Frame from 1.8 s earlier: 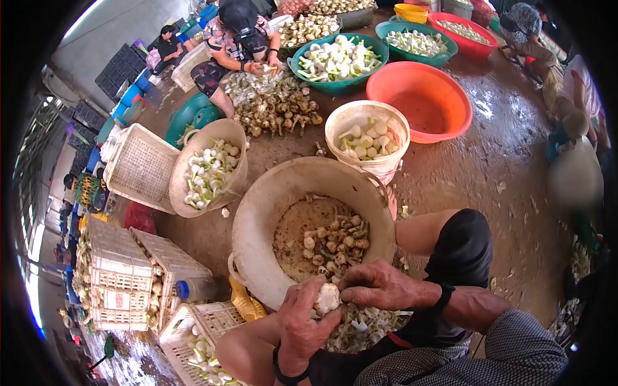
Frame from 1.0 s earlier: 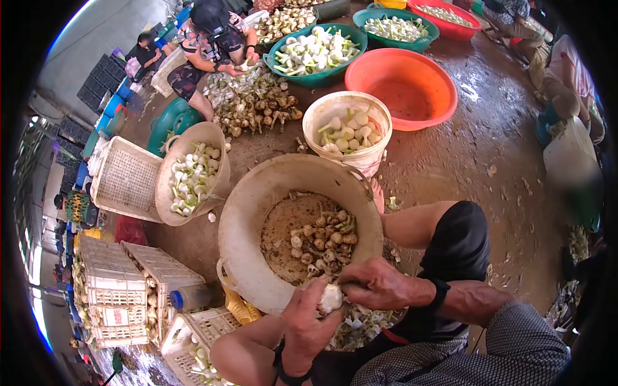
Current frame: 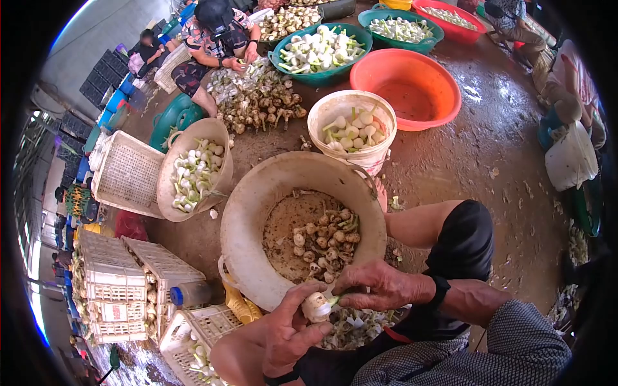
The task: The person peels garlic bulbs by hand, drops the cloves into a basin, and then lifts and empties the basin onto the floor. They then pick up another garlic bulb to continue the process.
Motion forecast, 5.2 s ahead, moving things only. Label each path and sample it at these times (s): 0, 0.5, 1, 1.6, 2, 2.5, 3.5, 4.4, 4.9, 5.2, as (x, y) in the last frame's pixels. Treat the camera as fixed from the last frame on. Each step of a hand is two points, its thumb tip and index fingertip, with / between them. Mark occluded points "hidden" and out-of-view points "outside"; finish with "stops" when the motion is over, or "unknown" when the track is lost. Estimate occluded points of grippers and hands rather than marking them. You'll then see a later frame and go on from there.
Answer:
garlic bulb with green stem: (317, 307) (327, 308) (332, 307) (333, 306) (335, 306) (308, 297) (332, 301) (315, 301) (326, 303) (331, 305)
left hand: (331, 328)/(317, 286) (338, 325)/(334, 291) (336, 323)/(337, 290) (336, 319)/(336, 288) (333, 320)/(334, 289) (317, 322)/(294, 277) (343, 312)/(334, 285) (329, 314)/(313, 283) (337, 314)/(326, 285) (345, 320)/(327, 288)
right hand: (346, 302)/(337, 288) (352, 313)/(347, 306) (357, 311)/(351, 309) (353, 300)/(355, 298) (356, 273)/(358, 277) (350, 305)/(343, 294) (356, 280)/(354, 281) (352, 297)/(355, 295) (351, 297)/(355, 293) (358, 274)/(366, 267)

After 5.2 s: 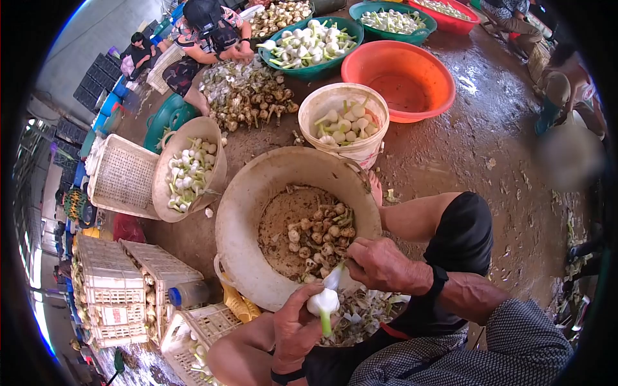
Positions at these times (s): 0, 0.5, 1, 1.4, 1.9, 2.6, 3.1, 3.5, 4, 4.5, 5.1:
garlic bulb with green stem: (323, 303) (313, 299) (323, 293) (326, 295) (322, 292) (314, 299) (315, 297) (307, 287) (324, 289) (310, 289) (323, 283)
left hand: (337, 318)/(319, 286) (330, 310)/(311, 282) (331, 305)/(314, 279) (337, 309)/(315, 283) (326, 304)/(312, 282) (317, 312)/(302, 283) (321, 312)/(302, 280) (316, 304)/(292, 274) (333, 303)/(313, 279) (303, 299)/(294, 282) (323, 300)/(314, 288)
right hand: (350, 271)/(358, 263) (339, 303)/(336, 292) (345, 299)/(339, 284) (346, 290)/(344, 278) (340, 302)/(343, 307) (348, 278)/(352, 275) (358, 300)/(363, 291) (343, 296)/(339, 284) (346, 294)/(337, 280) (362, 319)/(359, 311) (340, 289)/(333, 272)

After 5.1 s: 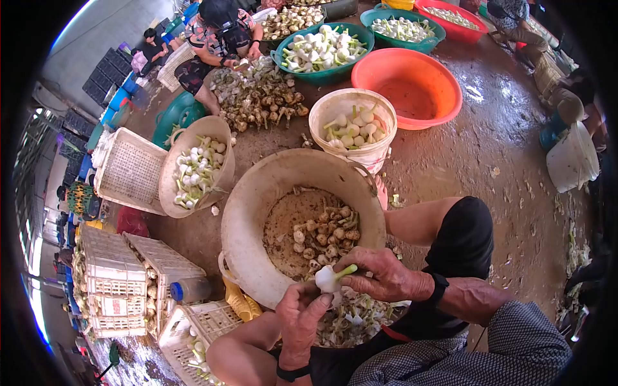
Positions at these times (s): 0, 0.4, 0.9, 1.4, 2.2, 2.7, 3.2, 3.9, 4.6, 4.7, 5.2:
garlic bulb with green stem: (328, 279) (332, 278) (351, 197) hidden hidden hidden hidden hidden hidden hidden hidden
garlic bulb with green stem: hidden hidden hidden hidden hidden (272, 273) (285, 288) (296, 288) (286, 292) (280, 289) (293, 292)
left hand: (328, 296)/(319, 285) (321, 294)/(321, 291) (362, 339)/(361, 332) (270, 371)/(271, 361) (174, 300)/(188, 283) (248, 300)/(232, 274) (289, 304)/(275, 277) (298, 302)/(289, 275) (291, 307)/(284, 280) (286, 307)/(276, 277) (302, 304)/(284, 282)
right hand: (346, 285)/(339, 268) (348, 274)/(343, 265) (374, 184)/(367, 194) (331, 245)/(332, 248) (310, 256)/(312, 253) (283, 259)/(277, 261) (302, 281)/(302, 282) (313, 284)/(313, 285) (326, 302)/(331, 296) (330, 315)/(337, 306) (306, 296)/(309, 296)

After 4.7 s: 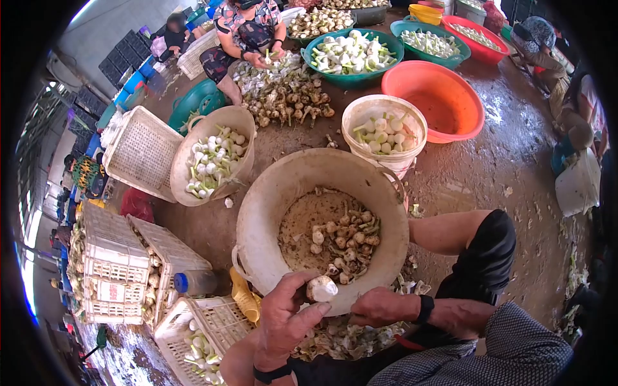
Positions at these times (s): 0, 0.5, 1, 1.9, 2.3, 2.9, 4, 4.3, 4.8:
garlic bulb with green stem: (322, 289) (330, 292) (337, 291) (316, 292) (330, 296) (329, 295) (332, 302) stops
left hand: (328, 307)/(317, 275) (337, 305)/(323, 281) (343, 300)/(332, 282) (312, 305)/(311, 274) (324, 308)/(326, 280) (324, 307)/(327, 281) (332, 318)/(328, 290) (329, 316)/(322, 288) (334, 315)/(329, 286)
right hand: (354, 318)/(362, 310) (345, 297)/(344, 297) (351, 294)/(350, 298) (349, 296)/(345, 295) (354, 306)/(352, 309) (356, 307)/(352, 302) (352, 298)/(354, 297) (351, 310)/(353, 318) (353, 305)/(354, 316)

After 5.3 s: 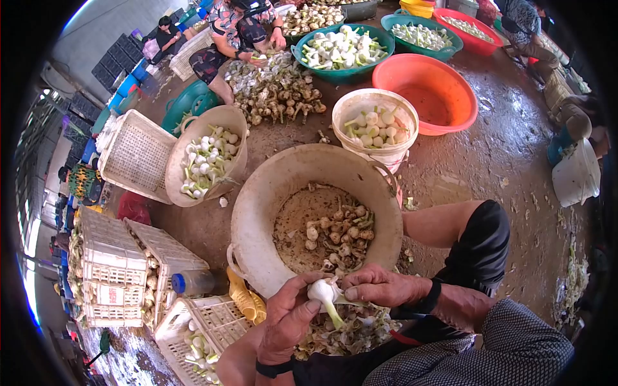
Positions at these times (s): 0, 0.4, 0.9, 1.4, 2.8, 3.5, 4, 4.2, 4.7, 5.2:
garlic bulb with long pale stem: hidden hidden hidden hidden hidden (298, 261) (311, 296) (300, 285) (329, 290) (332, 282)
left hand: (318, 302)/(318, 275) (302, 290)/(320, 277) (299, 283)/(313, 277) (328, 298)/(312, 279) (166, 327)/(190, 298) (234, 307)/(239, 287) (326, 313)/(316, 281) (319, 300)/(304, 271) (335, 304)/(325, 274) (327, 295)/(319, 283)
right hand: (347, 294)/(355, 306) (344, 321)/(356, 320) (349, 331)/(355, 323) (346, 283)/(345, 282) (330, 264)/(335, 261) (323, 274)/(323, 270) (341, 313)/(333, 304) (349, 307)/(340, 301) (341, 292)/(334, 279) (342, 287)/(337, 274)

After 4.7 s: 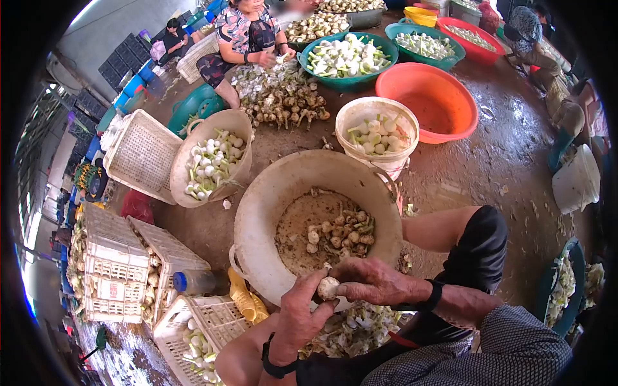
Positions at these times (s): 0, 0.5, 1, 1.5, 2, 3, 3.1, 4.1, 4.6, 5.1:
garlic bulb with long pale stem: (328, 288) (331, 280) (333, 281) (331, 282) (332, 281) (356, 279) (348, 293) (341, 297) (341, 292) (338, 291)
left hand: (334, 302)/(325, 272) (327, 292)/(319, 281) (321, 291)/(318, 285) (320, 292)/(319, 288) (315, 291)/(316, 287) (330, 302)/(330, 294) (320, 298)/(324, 289) (312, 298)/(318, 287) stops
right hand: (340, 290)/(334, 277) (341, 285)/(336, 273) (340, 289)/(332, 272) (336, 292)/(333, 273) (339, 284)/(332, 278) (370, 268)/(346, 271) (361, 288)/(341, 281) (355, 297)/(334, 286) (356, 288)/(335, 281) (350, 285)/(331, 283)

